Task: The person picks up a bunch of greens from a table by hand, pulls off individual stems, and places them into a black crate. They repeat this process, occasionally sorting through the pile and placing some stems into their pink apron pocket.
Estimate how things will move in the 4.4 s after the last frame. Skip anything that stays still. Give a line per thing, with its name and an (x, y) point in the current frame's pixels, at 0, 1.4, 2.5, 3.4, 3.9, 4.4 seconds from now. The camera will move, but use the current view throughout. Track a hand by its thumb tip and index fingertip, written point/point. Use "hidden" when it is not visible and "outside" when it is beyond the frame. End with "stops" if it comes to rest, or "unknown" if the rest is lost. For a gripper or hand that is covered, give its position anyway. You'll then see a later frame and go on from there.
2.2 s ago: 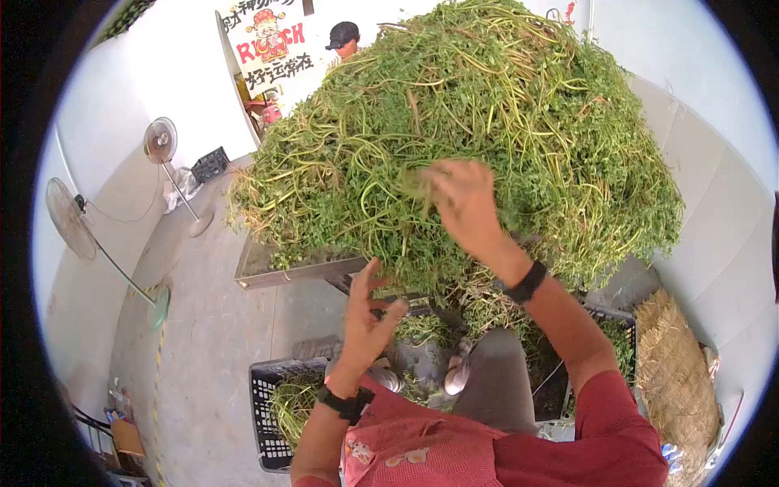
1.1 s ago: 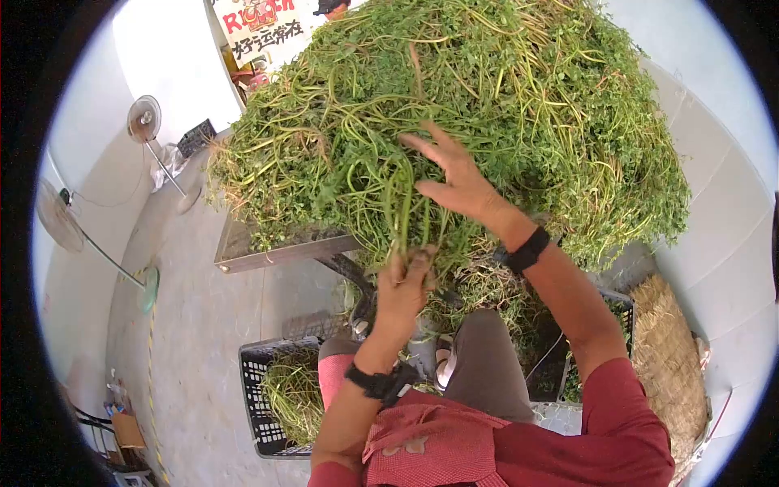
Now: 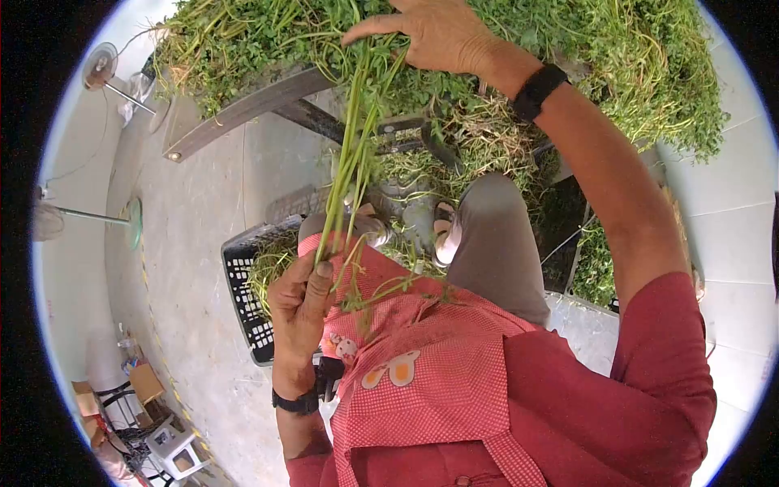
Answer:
bunch of leafy green stems: (351, 170) (333, 255) (430, 220) (375, 274) (395, 280) (424, 267)
left hand: (326, 266)/(333, 245) (296, 304)/(280, 274) (379, 229)/(375, 218) (309, 257)/(342, 244) (348, 257)/(372, 239) (420, 277)/(418, 278)
right hand: (408, 44)/(350, 33) (453, 81)/(423, 24) (588, 120)/(583, 109) (401, 236)/(387, 215) (407, 263)/(394, 241) (410, 229)/(402, 215)

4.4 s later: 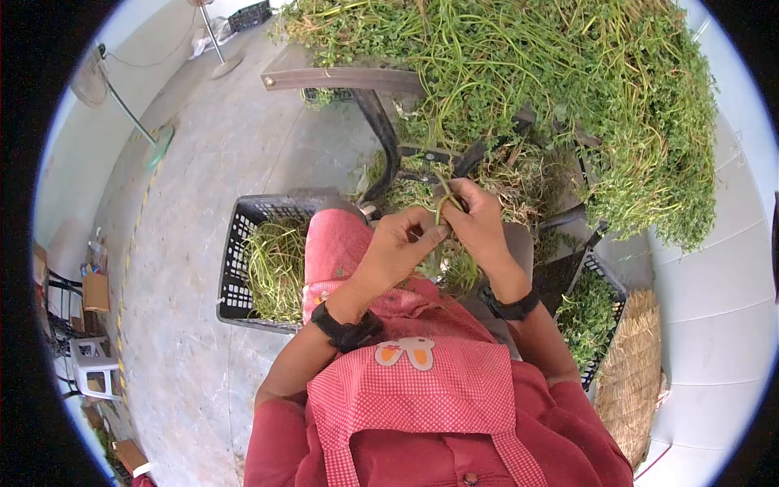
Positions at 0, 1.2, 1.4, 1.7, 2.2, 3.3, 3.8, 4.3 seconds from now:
bunch of leafy green stems: (444, 231) (449, 224) (449, 234) (442, 224) (404, 238) (376, 234) (391, 233) (417, 234)
left hand: (442, 232)/(437, 237) (395, 199)/(398, 205) (438, 228)/(439, 217) (450, 228)/(439, 200) (406, 209)/(419, 203) (360, 193)/(396, 202) (400, 207)/(403, 226) (437, 230)/(437, 215)
right hand: (443, 200)/(440, 189) (473, 175)/(463, 164) (462, 182)/(454, 169) (446, 182)/(436, 171) (455, 174)/(438, 165) (411, 281)/(406, 269) (465, 217)/(465, 198) (445, 188)/(441, 185)

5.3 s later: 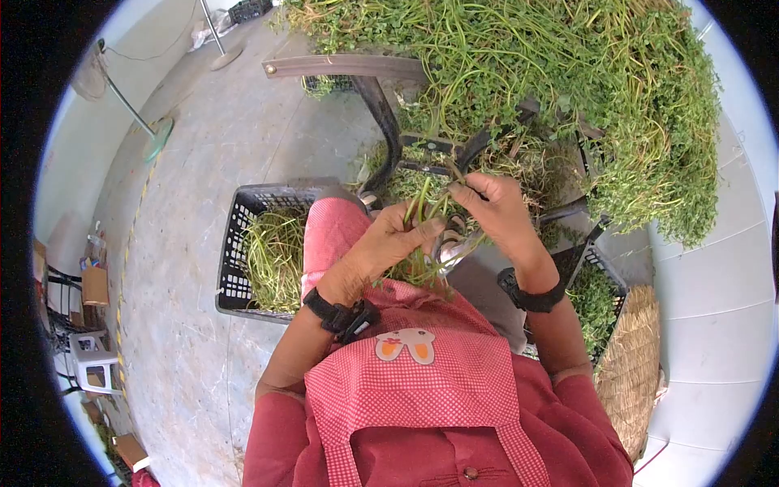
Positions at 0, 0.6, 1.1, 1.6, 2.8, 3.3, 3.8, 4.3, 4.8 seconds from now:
bunch of leafy green stems: (424, 231) (435, 228) (400, 248) (441, 230) (392, 210) (414, 223) (416, 219) (401, 214) (396, 212)
left hand: (441, 222)/(443, 231) (439, 225)/(436, 222) (401, 194)/(404, 214) (471, 239)/(469, 247) (389, 162)/(400, 178) (427, 189)/(433, 193) (434, 191)/(435, 193) (402, 174)/(407, 179) (381, 166)/(395, 167)
right hand: (453, 189)/(459, 196) (454, 194)/(465, 201) (472, 166)/(470, 182) (482, 154)/(473, 170) (414, 210)/(415, 208) (447, 218)/(440, 222) (450, 211)/(451, 206) (457, 217)/(463, 209) (428, 233)/(422, 223)

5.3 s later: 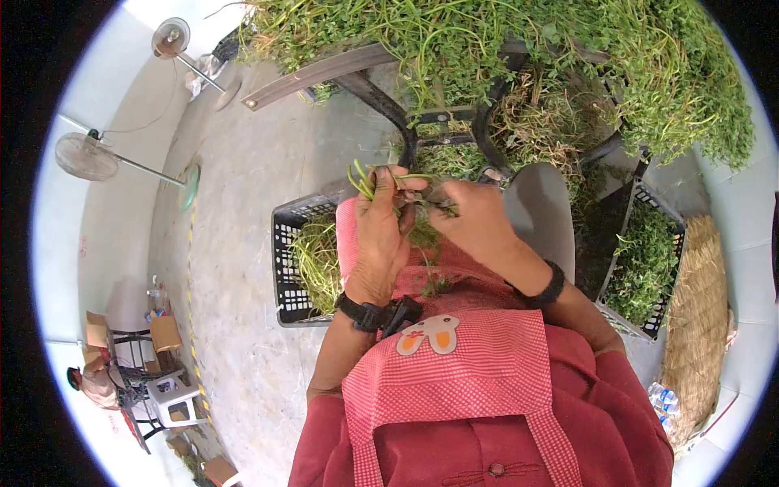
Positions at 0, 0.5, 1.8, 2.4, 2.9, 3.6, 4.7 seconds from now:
bunch of leafy green stems: (399, 209) (397, 219) (387, 198) (405, 214) (398, 211) (388, 190) (374, 198)
handful of green leaf tips: (446, 207) (493, 213) (492, 205) (451, 197) (504, 168) (458, 239) (484, 247)
left hand: (384, 170)/(400, 173) (355, 168)/(370, 167) (309, 158)/(324, 173) (340, 167)/(358, 189) (326, 160)/(340, 188) (334, 175)/(341, 188) (313, 172)/(319, 194)
right hand: (432, 209)/(441, 194) (484, 186)/(475, 188) (480, 164)/(469, 182) (433, 200)/(452, 205) (502, 167)/(505, 168) (438, 216)/(427, 214) (460, 232)/(454, 237)

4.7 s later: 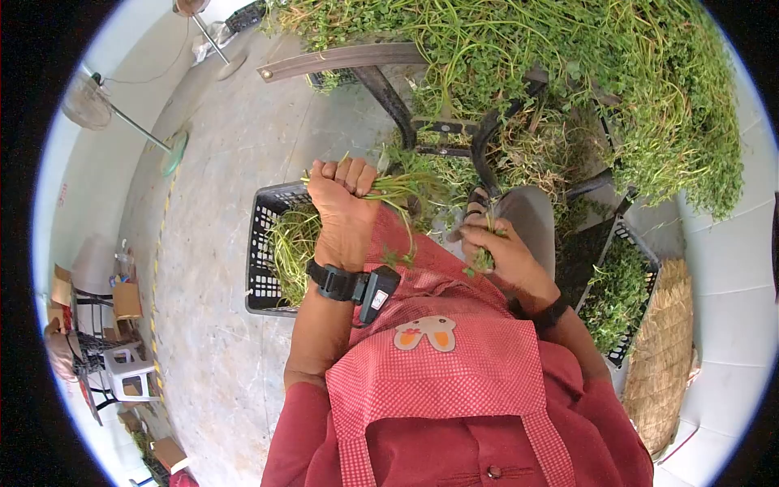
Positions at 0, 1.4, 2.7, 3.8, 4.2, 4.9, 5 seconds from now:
bunch of leafy green stems: (381, 191) (428, 217) (379, 215) (395, 230) (393, 228) (392, 236) (389, 237)
left hand: (324, 155)/(328, 177) (361, 155)/(362, 187) (342, 166)/(356, 187) (357, 165)/(367, 199) (357, 167)/(372, 203) (345, 164)/(355, 203) (342, 165)/(352, 206)
right hand: (462, 238)/(454, 242) (639, 262)/(654, 263) (420, 232)/(422, 218) (474, 187)/(467, 197) (438, 216)/(442, 237) (485, 198)/(471, 194) (467, 215)/(458, 210)

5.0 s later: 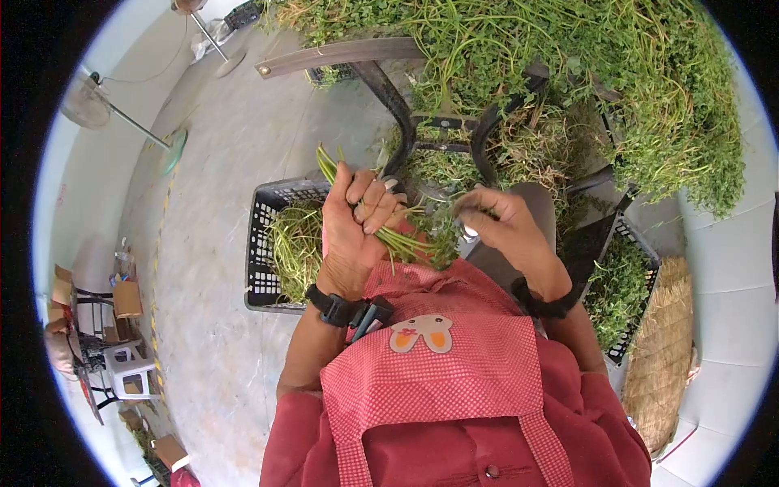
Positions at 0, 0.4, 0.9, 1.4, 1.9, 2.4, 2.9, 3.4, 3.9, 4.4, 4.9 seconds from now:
bunch of leafy green stems: (387, 234) (381, 218) (386, 219) (384, 217) (395, 215) (392, 206) (395, 210) (403, 211) (404, 224) (409, 226) (372, 212)
handful of green leaf tips: (492, 221) (469, 240) (439, 238) (438, 239) (439, 225) (460, 241) (436, 230) (438, 250) (432, 273) (425, 302) (445, 242)
left hand: (339, 161)/(350, 202) (337, 165)/(358, 192) (347, 165)/(369, 191) (351, 165)/(375, 192) (358, 168)/(375, 193) (342, 168)/(354, 189) (352, 174)/(362, 192) (351, 176)/(371, 191) (361, 178)/(376, 204) (356, 167)/(372, 192) (313, 173)/(321, 192)
right hand: (466, 211)/(457, 206) (440, 246)/(435, 230) (421, 244)/(414, 222) (419, 247)/(416, 229) (422, 228)/(430, 223) (446, 230)/(436, 229) (414, 240)/(417, 227) (428, 228)/(422, 222) (420, 234)/(430, 238) (426, 287)/(436, 277) (434, 231)/(424, 231)

